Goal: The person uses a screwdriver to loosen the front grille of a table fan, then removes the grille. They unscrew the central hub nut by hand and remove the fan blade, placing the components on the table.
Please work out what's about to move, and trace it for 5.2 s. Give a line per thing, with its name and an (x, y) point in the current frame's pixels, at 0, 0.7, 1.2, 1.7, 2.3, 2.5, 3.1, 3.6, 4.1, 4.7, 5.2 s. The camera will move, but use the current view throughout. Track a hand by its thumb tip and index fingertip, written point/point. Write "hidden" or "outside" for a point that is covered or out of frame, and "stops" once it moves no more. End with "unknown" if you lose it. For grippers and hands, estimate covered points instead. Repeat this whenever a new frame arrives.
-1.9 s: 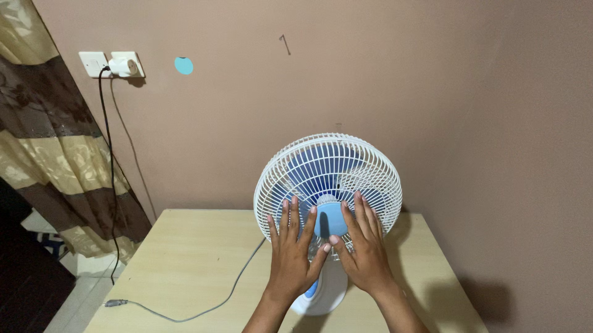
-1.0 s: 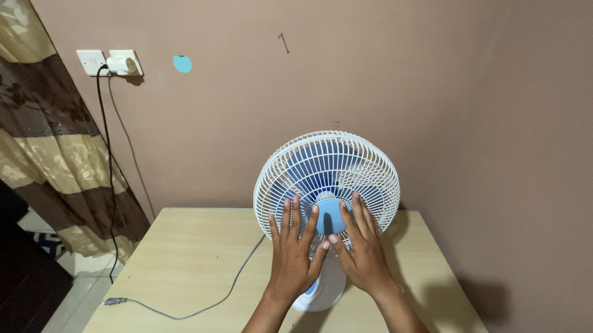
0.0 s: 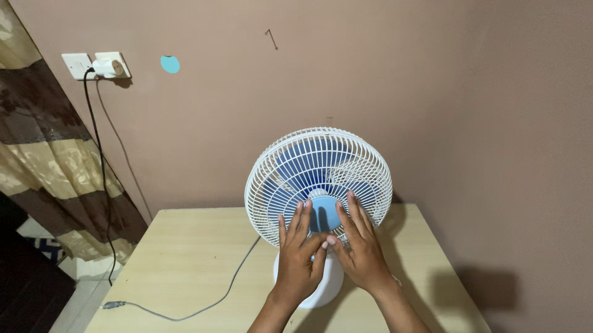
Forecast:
orange and white screwdriver handle: hidden (393, 276) (393, 276) (388, 271) (408, 294) (395, 304) (355, 323) (343, 314) (333, 276) hidden hidden
orange reversible screwdriver shaft: hidden (372, 254) (372, 254) (374, 256) (402, 249) (385, 255) (357, 269) (339, 256) (319, 243) (314, 245) (309, 229)
left hand: (324, 242)/(331, 237) (319, 254)/(318, 247) (346, 305)/(342, 290) (341, 324)/(335, 306) (386, 287)/(379, 260) (380, 277)/(379, 254) (359, 279)/(368, 274) (343, 268)/(348, 262) (318, 253)/(327, 248) (318, 259)/(325, 253) (307, 237)/(319, 243)
right hand: (329, 238)/(339, 204) (398, 247)/(415, 225) (390, 289)/(400, 271) (385, 277)/(385, 265) (410, 301)/(401, 285) (399, 311)/(385, 296) (365, 304)/(355, 285) (349, 284)/(333, 292) (329, 271)/(319, 260) (328, 274)/(320, 266) (326, 280)/(316, 276)

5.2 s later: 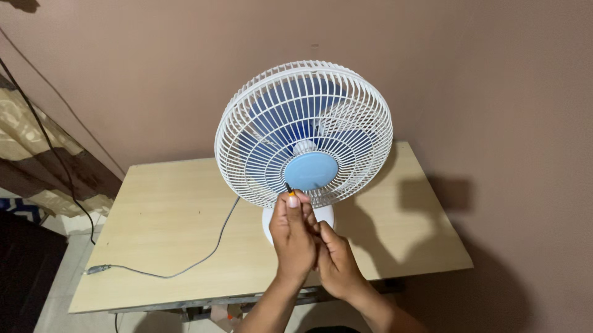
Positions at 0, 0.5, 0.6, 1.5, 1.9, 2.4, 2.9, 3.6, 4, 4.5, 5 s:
orange and white screwdriver handle: hidden hidden hidden hidden (344, 237) (356, 228) (357, 226) (345, 229) (341, 234) (338, 238) (330, 244)
orange reversible screwdriver shaft: (293, 196) (286, 201) (291, 197) (266, 220) (260, 197) (312, 215) (308, 228) (301, 210) (306, 211) (301, 210) (292, 212)
left hand: (292, 198)/(307, 204) (288, 204)/(302, 203) (292, 202)/(306, 202) (271, 225)/(279, 211) (257, 189)/(253, 158) (305, 230)/(312, 214) (296, 232)/(303, 225) (280, 197)/(276, 181) (284, 193)/(291, 191) (279, 192)/(287, 190) (270, 194)/(277, 189)
right hand: (316, 239)/(305, 235) (311, 241)/(306, 236) (317, 237)/(310, 235) (311, 249)/(317, 258) (344, 227)/(336, 209) (352, 223)/(343, 204) (348, 237)/(335, 219) (331, 236)/(324, 214) (334, 243)/(327, 221) (330, 246)/(324, 221) (321, 253)/(317, 225)

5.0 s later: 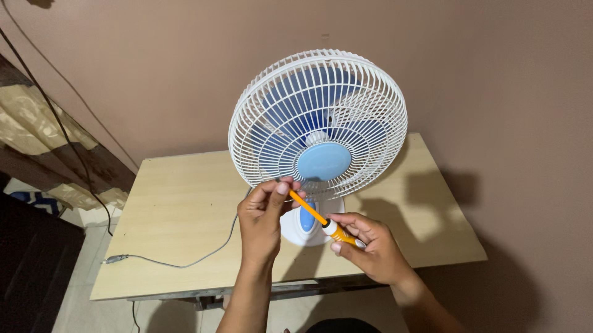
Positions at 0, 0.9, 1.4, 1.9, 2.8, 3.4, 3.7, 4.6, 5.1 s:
orange and white screwdriver handle: (344, 236) (353, 249) (367, 248) (363, 251) (408, 155) (408, 114) (406, 105) (394, 27) (355, 108)
orange reversible screwdriver shaft: (305, 204) (319, 197) (341, 190) (332, 196) (365, 105) (355, 73) (353, 72) (342, 49) (334, 78)
left hand: (283, 186)/(290, 181) (295, 190)/(304, 184) (283, 175)/(315, 174) (324, 185)/(329, 173) (325, 131)/(310, 107) (316, 92)/(297, 71) (318, 96)/(295, 68) (316, 96)/(290, 71) (321, 98)/(291, 71)
right hand: (335, 245)/(330, 217) (357, 237)/(329, 227) (374, 233)/(343, 221) (364, 238)/(340, 228) (401, 158)/(408, 134) (409, 113)/(409, 99) (406, 105)/(403, 96) (387, 36)/(394, 14) (350, 133)/(353, 114)

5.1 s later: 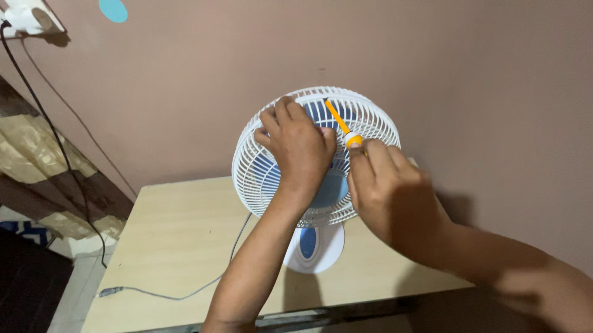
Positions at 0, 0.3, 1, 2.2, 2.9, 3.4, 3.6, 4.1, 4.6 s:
orange and white screwdriver handle: (356, 143) (389, 79) (419, 65) (378, 54) (454, 194) (435, 199) (440, 193) (462, 154) (484, 120)
orange reversible screwdriver shaft: (336, 117) (342, 94) (357, 89) (344, 86) (410, 143) (406, 152) (408, 148) (410, 133) (419, 126)
left hand: (323, 130)/(295, 106) (321, 133)/(296, 114) (316, 136)/(298, 118) (320, 138)/(301, 126) (312, 140)/(294, 125) stops
right hand: (352, 166)/(354, 148) (380, 86)/(388, 74) (424, 59)/(419, 61) (379, 44)/(384, 42) (452, 188)/(458, 185) (430, 196)/(439, 191) (436, 191)/(443, 185) (460, 161)/(457, 156) (482, 116)/(478, 117)

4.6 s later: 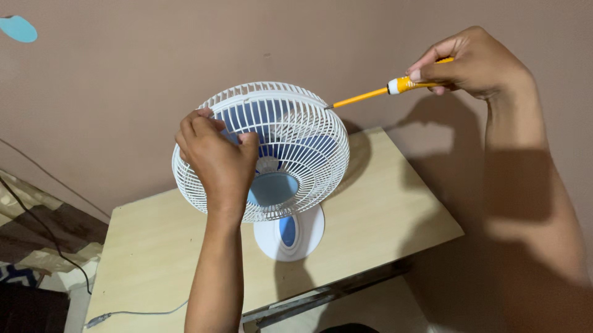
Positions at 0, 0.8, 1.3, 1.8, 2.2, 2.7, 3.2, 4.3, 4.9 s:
orange and white screwdriver handle: (419, 79) (393, 173) (349, 174) (304, 162) (237, 159) (197, 167) (190, 157) (219, 54) (178, 160)
orange reversible screwdriver shaft: (358, 98) (373, 119) (318, 125) (242, 142) (190, 154) (165, 161) (169, 153) (209, 113) (162, 158)
left hand: (242, 135)/(222, 127) (247, 137)/(227, 127) (249, 148)/(228, 131) (238, 176)/(192, 172) (224, 179)/(188, 169) (215, 191)/(181, 174) (211, 207)/(190, 177) (224, 207)/(200, 183) (227, 206)/(203, 185)
right hand: (415, 76)/(413, 77) (406, 173)/(387, 159) (347, 181)/(342, 154) (299, 168)/(292, 151) (242, 166)/(233, 159) (217, 179)/(197, 163) (211, 174)/(203, 153) (220, 57)/(225, 53) (202, 176)/(200, 163)

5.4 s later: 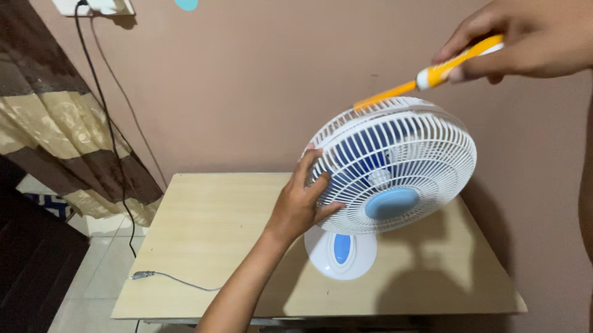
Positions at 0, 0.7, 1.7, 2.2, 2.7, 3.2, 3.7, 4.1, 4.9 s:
orange and white screwdriver handle: (461, 63) (475, 184) (492, 195) (553, 165) (575, 117) (534, 102) (554, 123) (506, 212) (465, 270)
orange reversible screwdriver shaft: (385, 95) (476, 135) (465, 151) (478, 147) (499, 125) (460, 128) (468, 129) (480, 161) (443, 221)
white and blue table fan: (384, 173) (389, 180) (423, 175) (421, 176) (416, 175) (414, 176) (415, 178) (417, 175) (410, 178)
left hand: (344, 209)/(327, 180) (335, 209)/(318, 178) (438, 174)/(421, 134) (437, 189)/(430, 161) (431, 190)/(423, 164) (431, 192)/(433, 136) (428, 191)/(425, 133) (424, 189)/(434, 121) (396, 176)/(392, 108)
right hand: (449, 75)/(442, 62) (471, 184)/(464, 178) (480, 197)/(484, 181) (541, 179)/(537, 153) (560, 132)/(537, 111) (533, 112)/(520, 107) (556, 132)/(534, 119) (514, 214)/(504, 201) (457, 274)/(459, 256)

